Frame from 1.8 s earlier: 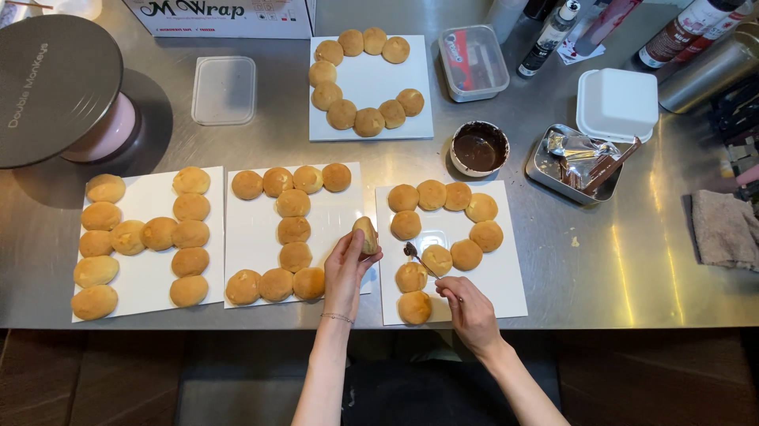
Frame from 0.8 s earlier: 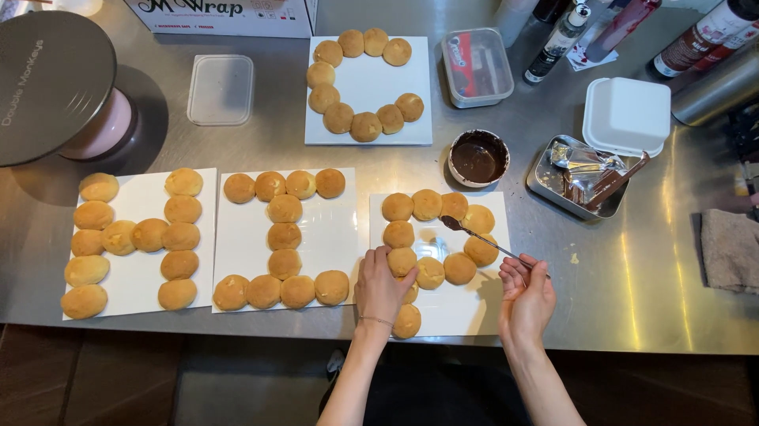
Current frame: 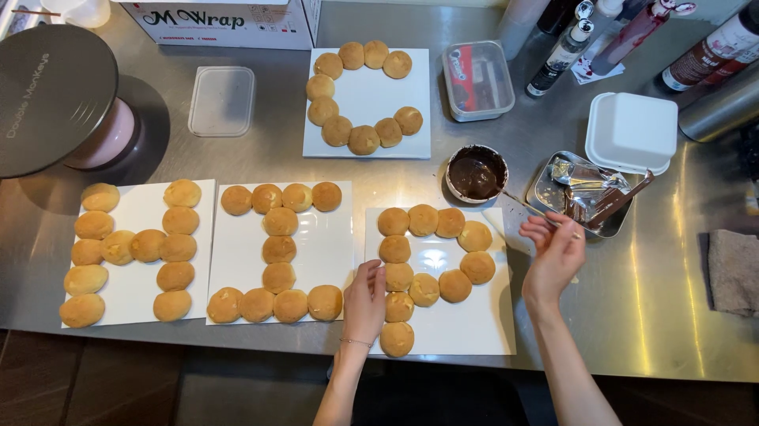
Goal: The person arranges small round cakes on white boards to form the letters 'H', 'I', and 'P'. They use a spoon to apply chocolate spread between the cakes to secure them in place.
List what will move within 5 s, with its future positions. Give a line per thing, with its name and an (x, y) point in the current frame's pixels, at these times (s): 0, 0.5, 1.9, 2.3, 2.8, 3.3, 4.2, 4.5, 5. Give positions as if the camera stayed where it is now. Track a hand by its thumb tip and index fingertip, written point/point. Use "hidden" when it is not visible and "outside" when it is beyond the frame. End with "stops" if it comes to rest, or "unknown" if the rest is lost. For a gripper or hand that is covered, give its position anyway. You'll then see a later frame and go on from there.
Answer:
long metal spoon: (527, 206) (500, 201) (509, 187) (503, 193) (499, 191) (530, 199) (411, 344) (422, 340) (436, 305)
small round cake: (398, 306) (394, 306) (346, 301) (333, 298) (342, 283) (331, 293) (357, 306) stops
left hand: (381, 270)/(379, 262) (411, 315)/(380, 299) (364, 314)/(339, 293) (347, 308)/(324, 291) (344, 294)/(333, 277) (320, 298)/(326, 285) (364, 313)/(335, 294) (367, 314)/(333, 295) (376, 319)/(332, 295)
right hand: (575, 224)/(552, 215) (511, 291)/(501, 291) (521, 185)/(508, 183) (521, 195)/(508, 193) (523, 211)/(514, 203) (578, 212)/(560, 207) (426, 358)/(418, 349) (446, 350)/(433, 347) (468, 318)/(456, 314)

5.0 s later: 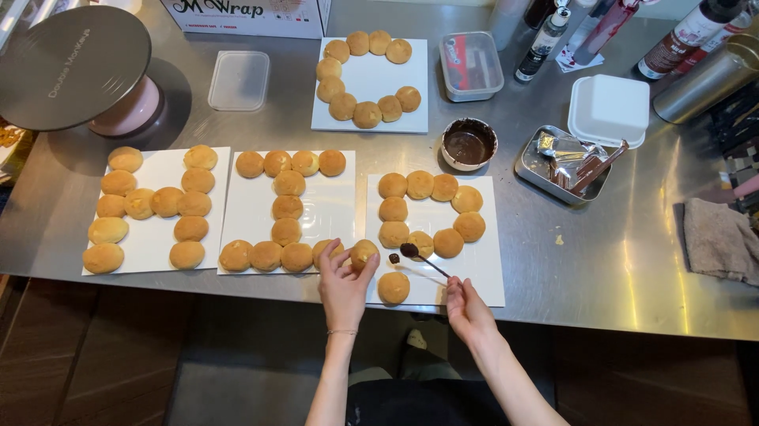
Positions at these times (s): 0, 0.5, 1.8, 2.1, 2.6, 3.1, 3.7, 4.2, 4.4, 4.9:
long metal spoon: (434, 267) (460, 255) (409, 314) (407, 315) (420, 311) (459, 274) (504, 247) (523, 198) (525, 148) (494, 135)
small round cake: (364, 254) (393, 259) stops
small round cake: (394, 288) (394, 288) (339, 283) (349, 282) (360, 285) (394, 291) (394, 286) stops
left hand: (379, 258)/(339, 241) (408, 268)/(376, 237) (350, 291)/(329, 276) (361, 291)/(341, 277) (373, 295)/(350, 276) (405, 301)/(382, 272) (398, 304)/(374, 270) (397, 299)/(376, 270) (409, 293)/(372, 256) (419, 207)/(430, 177)
right hand: (464, 281)/(453, 278) (492, 267)/(479, 266) (422, 340)/(417, 328) (425, 340)/(417, 328) (440, 330)/(430, 321) (499, 287)/(483, 284) (547, 264)/(529, 259) (571, 216)/(551, 212) (558, 156)/(540, 157) (515, 143)/(499, 146)

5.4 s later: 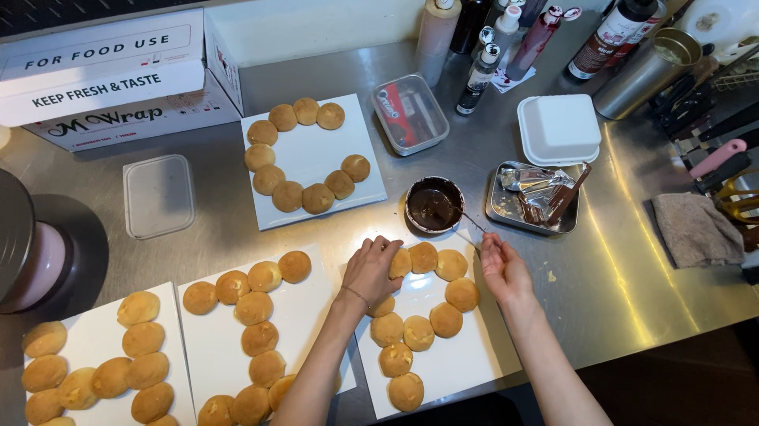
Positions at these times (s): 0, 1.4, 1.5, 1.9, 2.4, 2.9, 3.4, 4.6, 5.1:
long metal spoon: (472, 221) (413, 291) (416, 290) (427, 282) (475, 218) stops
small round cake: (398, 262) (338, 244) (338, 244) (339, 246) (366, 248) (357, 248) (386, 250) (394, 264) (400, 268)
small round cake: (422, 258) (422, 258) (422, 258) (422, 258) (422, 258) (419, 259) (426, 251) (417, 258) (426, 288)
left hand: (396, 282)/(401, 246) (339, 245)/(345, 234) (338, 246)/(344, 235) (342, 248)/(341, 231) (386, 266)/(355, 224) (376, 263)/(348, 230) (399, 272)/(381, 232) (396, 287)/(391, 247) (439, 311)/(427, 266)
right hand: (504, 244)/(494, 237) (429, 310)/(420, 303) (432, 307)/(423, 300) (447, 299)/(437, 289) (511, 217)/(491, 217) (421, 279)/(417, 252) (423, 273)/(420, 236) (406, 258)/(417, 249) (438, 298)/(436, 263)

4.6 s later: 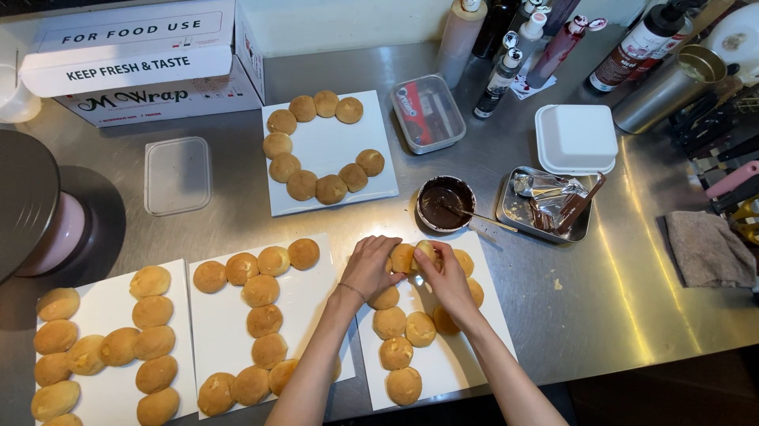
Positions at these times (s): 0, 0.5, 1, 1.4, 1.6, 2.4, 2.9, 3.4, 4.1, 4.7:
long metal spoon: (480, 217) (480, 217) (465, 230) (491, 219) (487, 223) (487, 274) (451, 284) (487, 273) (486, 219) (488, 213)
small round cake: (426, 253) (436, 280) (378, 253) (360, 240) (355, 237) (356, 238) (359, 244) (358, 248) (402, 248) (437, 253)
left hand: (403, 280)/(401, 241) (445, 304)/(436, 259) (390, 255)/(368, 230) (364, 237)/(354, 219) (357, 235)/(352, 220) (349, 238)/(359, 230) (349, 245)/(361, 234) (349, 249)/(360, 238) (415, 264)/(394, 228) (434, 272)/(440, 242)
right hand: (415, 251)/(426, 244) (445, 291)/(445, 258) (460, 238)/(457, 236) (523, 225)/(500, 226) (532, 237)/(510, 232) (525, 292)/(504, 288) (461, 305)/(456, 297) (530, 282)/(506, 282) (517, 223)/(503, 220) (449, 276)/(462, 248)

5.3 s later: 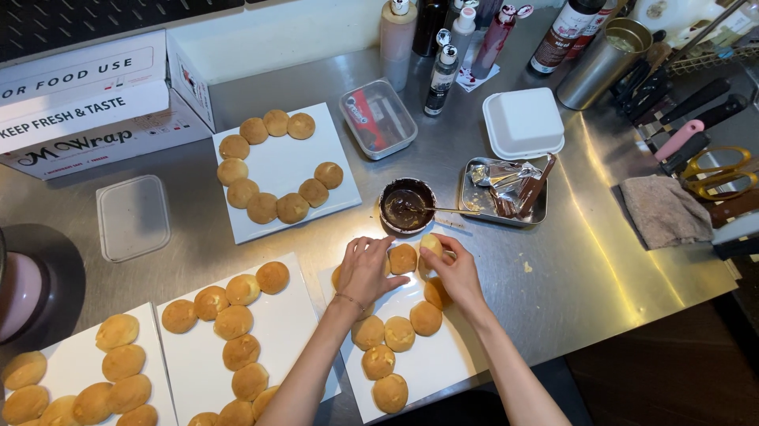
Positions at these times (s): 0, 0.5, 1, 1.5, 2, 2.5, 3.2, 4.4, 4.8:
long metal spoon: (444, 209) (444, 209) (444, 209) (421, 230) (454, 217) (455, 213) (449, 285) (467, 268) (483, 238)
small round cake: (432, 246) (425, 247) (413, 293) (343, 256) (346, 253) (348, 256) (347, 254) (408, 244) (433, 266)
left hand: (406, 280)/(394, 242) (397, 275)/(390, 242) (435, 308)/(416, 268) (336, 254)/(349, 247) (330, 248)/(349, 244) (330, 247)/(346, 234) (363, 268)/(347, 241) (408, 266)/(414, 224) (418, 275)/(434, 258)
right hand: (418, 251)/(432, 235) (413, 252)/(427, 234) (433, 282)/(439, 248) (423, 241)/(417, 236) (492, 218)/(470, 217) (487, 228)/(480, 225) (459, 301)/(454, 294) (495, 279)/(482, 278) (517, 261)/(504, 257)

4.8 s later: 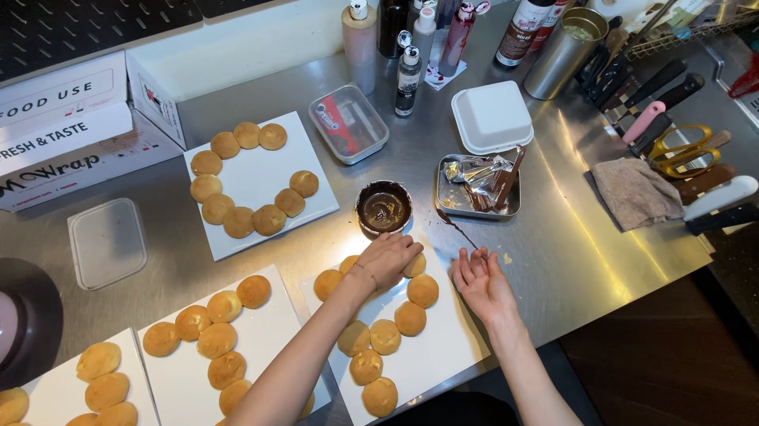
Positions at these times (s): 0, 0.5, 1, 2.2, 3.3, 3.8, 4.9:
long metal spoon: (460, 232) (432, 223) (426, 229) (459, 326) (465, 272) (438, 258) (503, 298)
small round cake: (422, 291) (422, 291) (422, 291) (362, 320) (417, 300) (430, 296) (430, 299)
left hand: (400, 274)/(414, 256) (384, 284)/(385, 274) (399, 293)/(403, 287) (368, 322)/(362, 308) (434, 301)/(391, 291) (444, 307)/(413, 285) (428, 333)/(412, 311)
right hand: (496, 252)/(483, 249) (470, 242)/(458, 239) (464, 233)/(451, 234) (476, 341)/(466, 332) (501, 278)/(488, 279) (477, 255)/(459, 256) (545, 292)/(519, 295)

